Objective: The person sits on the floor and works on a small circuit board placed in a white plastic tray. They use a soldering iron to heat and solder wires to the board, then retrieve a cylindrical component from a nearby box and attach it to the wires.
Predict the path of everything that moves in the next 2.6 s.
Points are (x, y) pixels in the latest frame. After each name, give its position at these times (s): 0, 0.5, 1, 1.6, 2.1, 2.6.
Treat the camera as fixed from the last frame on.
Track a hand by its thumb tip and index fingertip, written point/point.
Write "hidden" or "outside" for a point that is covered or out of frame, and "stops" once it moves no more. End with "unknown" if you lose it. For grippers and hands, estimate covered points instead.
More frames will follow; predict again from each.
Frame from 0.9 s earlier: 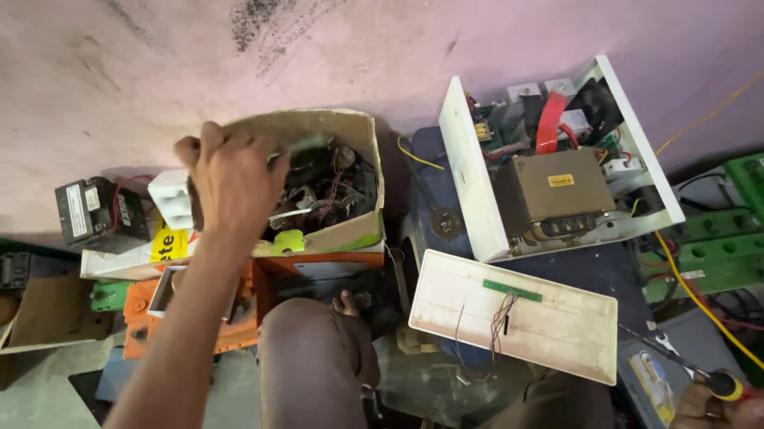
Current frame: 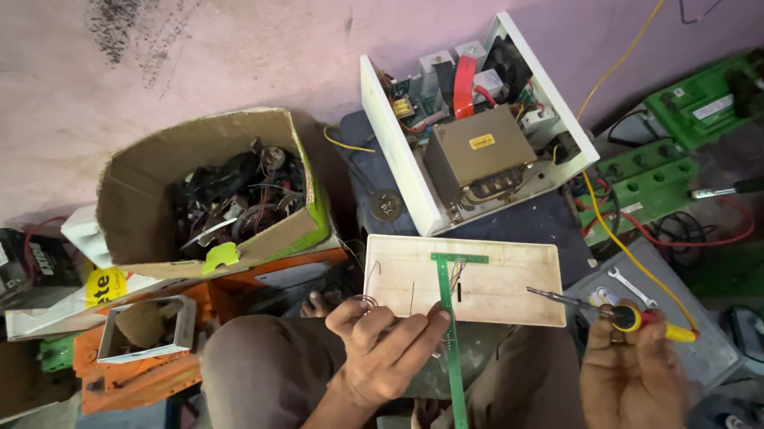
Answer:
long green circuit board strip with wires: (452, 348) (438, 336) (437, 332) (427, 328) stops
yellow and red soldering iron: (621, 316) (600, 318) stops
left hand: (437, 332)/(441, 316) (431, 326)/(431, 317) (431, 324)/(429, 313) (424, 319)/(417, 310) (421, 313)/(414, 308) (420, 311)/(411, 308)
right hand: (657, 332)/(649, 326) (633, 333)/(625, 328) (633, 334)/(624, 329) (633, 333)/(623, 330) (631, 336)/(624, 330) (626, 331)/(618, 328)

